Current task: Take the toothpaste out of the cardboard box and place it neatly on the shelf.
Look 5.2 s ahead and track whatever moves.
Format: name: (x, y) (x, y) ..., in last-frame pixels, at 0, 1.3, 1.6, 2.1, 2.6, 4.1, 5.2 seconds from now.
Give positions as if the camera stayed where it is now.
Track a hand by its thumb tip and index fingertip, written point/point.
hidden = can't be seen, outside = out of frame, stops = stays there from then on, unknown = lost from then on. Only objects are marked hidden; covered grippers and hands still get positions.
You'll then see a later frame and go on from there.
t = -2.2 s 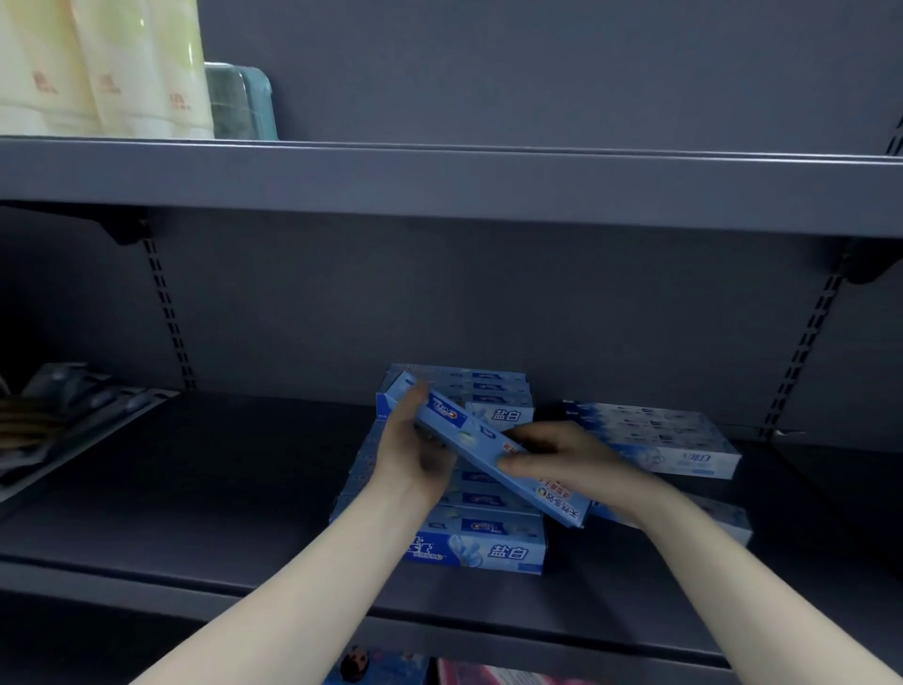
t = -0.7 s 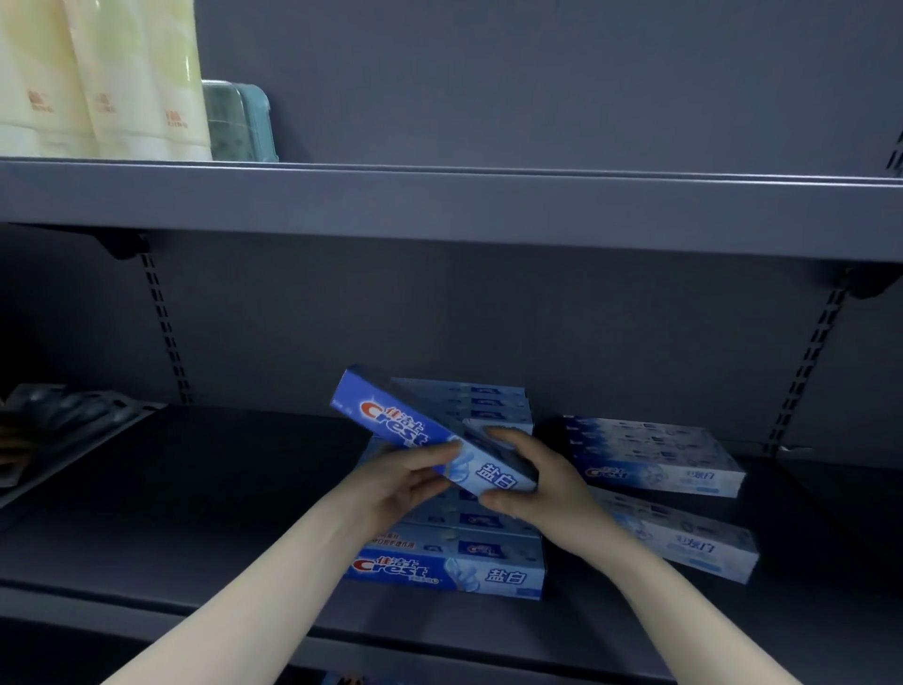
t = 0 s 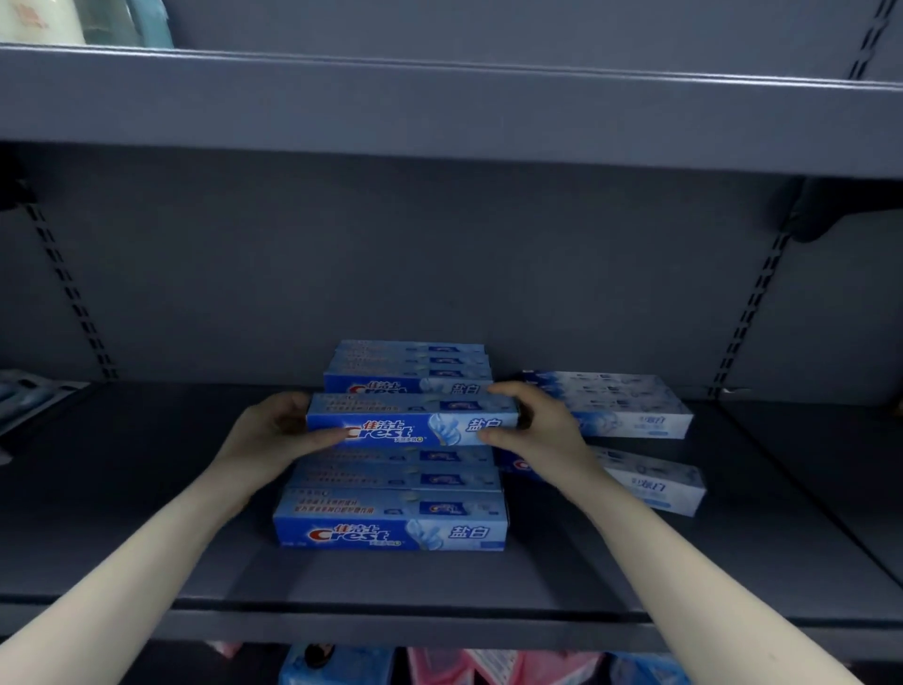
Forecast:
blue Crest toothpaste box: (412, 421) (406, 400) stops
white and blue toothpaste box: (610, 476) (610, 476) (610, 476) (593, 471) (608, 475) (646, 470) (620, 438)
left hand: (347, 433)/(336, 411) (344, 400)/(338, 399) (345, 402)/(338, 399) (434, 386)/(408, 337) (601, 463)/(582, 391) (593, 472)/(567, 433) (569, 433)/(544, 402)
right hand: (477, 434)/(481, 389) (476, 406)/(472, 393) (470, 403)/(474, 391) (565, 421)/(570, 398) (642, 483)/(638, 434) (712, 478)/(709, 455) (689, 444)/(682, 423)

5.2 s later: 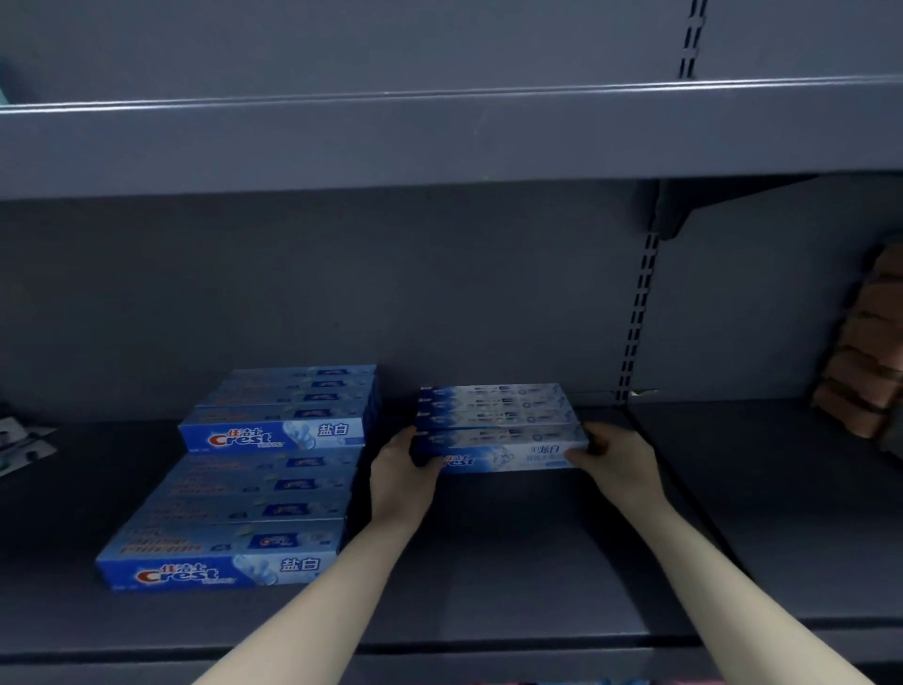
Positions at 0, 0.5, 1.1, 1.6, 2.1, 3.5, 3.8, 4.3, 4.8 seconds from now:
left hand: (442, 450)/(423, 418) (440, 450)/(413, 410) (484, 518)/(434, 439) outside/(382, 567) outside outside outside outside outside
right hand: (569, 453)/(566, 431) (567, 450)/(574, 424) (555, 508)/(577, 463) (501, 638)/(530, 574) outside outside outside outside outside

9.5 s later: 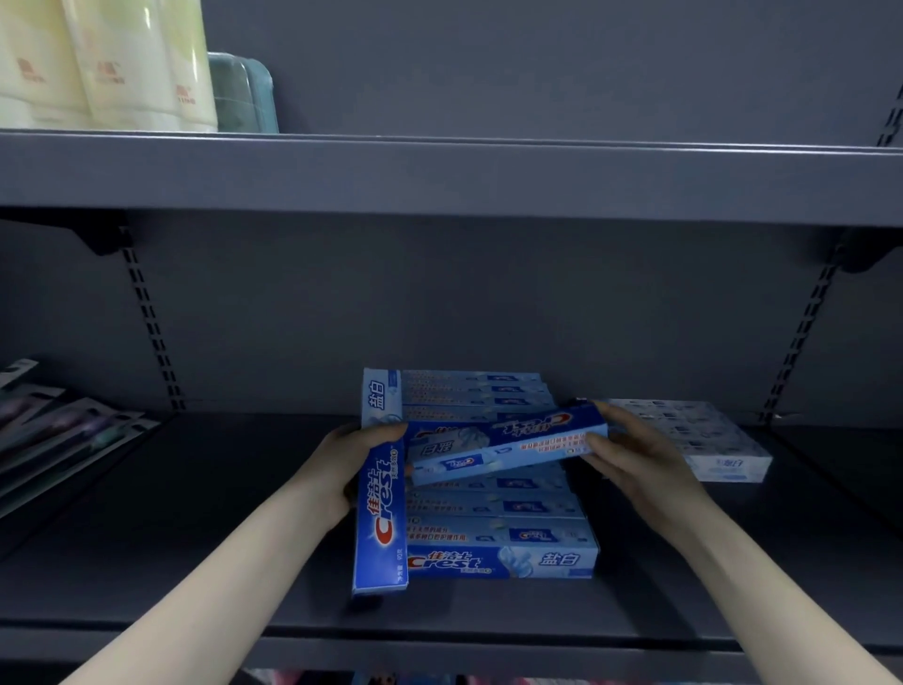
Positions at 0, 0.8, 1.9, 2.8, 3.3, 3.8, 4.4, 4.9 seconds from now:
blue Crest toothpaste box: (508, 443) (552, 391) (476, 473) (479, 450) (477, 434) stops
blue Crest toothpaste box: (381, 480) (383, 458) (360, 442) (415, 430) (451, 447) (511, 480) (488, 472) (479, 465)
left hand: (414, 428)/(405, 433) (433, 425)/(426, 405) (394, 454)/(389, 425) (467, 429)/(462, 387) (498, 450)/(499, 409) (438, 499)/(440, 455) (413, 486)/(376, 414) (436, 472)/(416, 421)
right hand: (576, 438)/(580, 403) (547, 326)/(555, 298) (512, 476)/(507, 431) (534, 448)/(556, 421) (530, 452)/(520, 387) (573, 496)/(581, 464) (561, 488)/(576, 429) (538, 464)/(553, 415)

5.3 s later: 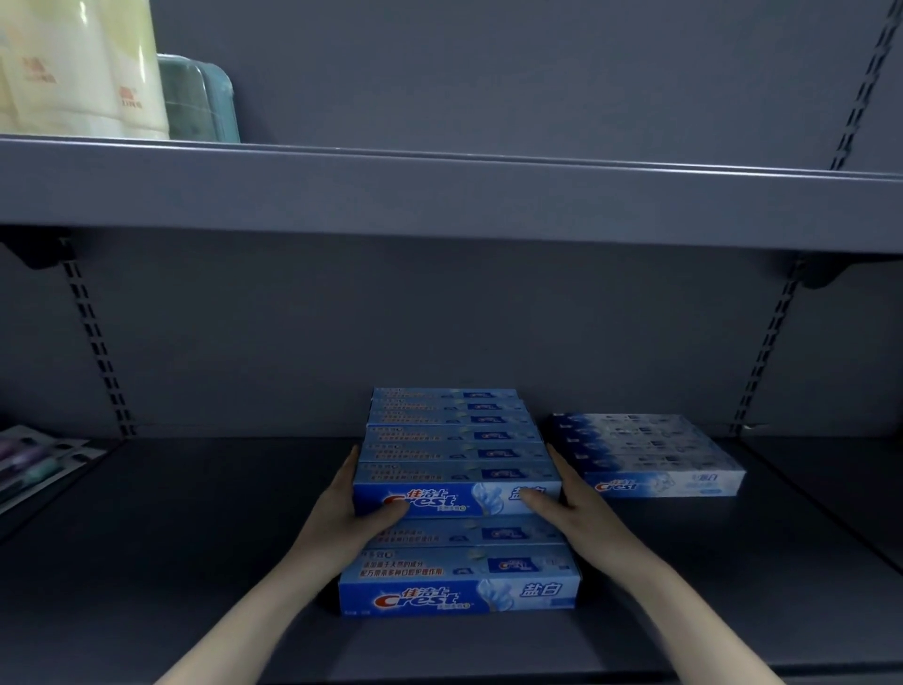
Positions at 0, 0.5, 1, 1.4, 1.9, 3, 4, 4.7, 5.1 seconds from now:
left hand: (413, 501)/(389, 445) (409, 503)/(368, 442) (416, 603)/(331, 527) outside outside outside outside outside outside
right hand: (515, 491)/(519, 439) (530, 490)/(555, 443) (585, 597)/(593, 530) outside outside outside outside outside outside

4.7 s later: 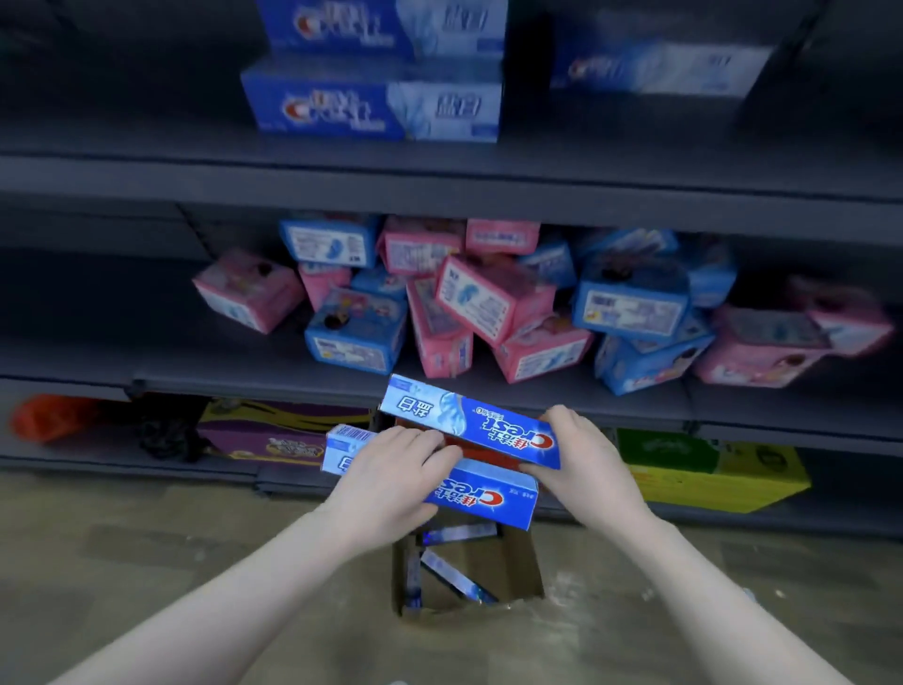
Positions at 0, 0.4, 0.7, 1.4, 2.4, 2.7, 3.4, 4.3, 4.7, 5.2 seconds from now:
blue Crest toothpaste box: (471, 421) (501, 310) (562, 178) outside outside outside outside outside outside outside
blue Crest toothpaste box: (430, 477) (396, 344) hidden outside outside outside outside outside outside outside
left hand: (420, 515)/(445, 461) (433, 411)/(439, 325) (452, 286)/(469, 167) (347, 62)/outside (272, 4)/outside outside (326, 61)/outside (334, 110)/(339, 20) (335, 98)/(339, 18) (344, 100)/outside
right hand: (518, 459)/(540, 430) (569, 367)/(602, 328) (634, 270)/(708, 216) (566, 64)/outside outside outside outside outside (337, 9)/outside outside

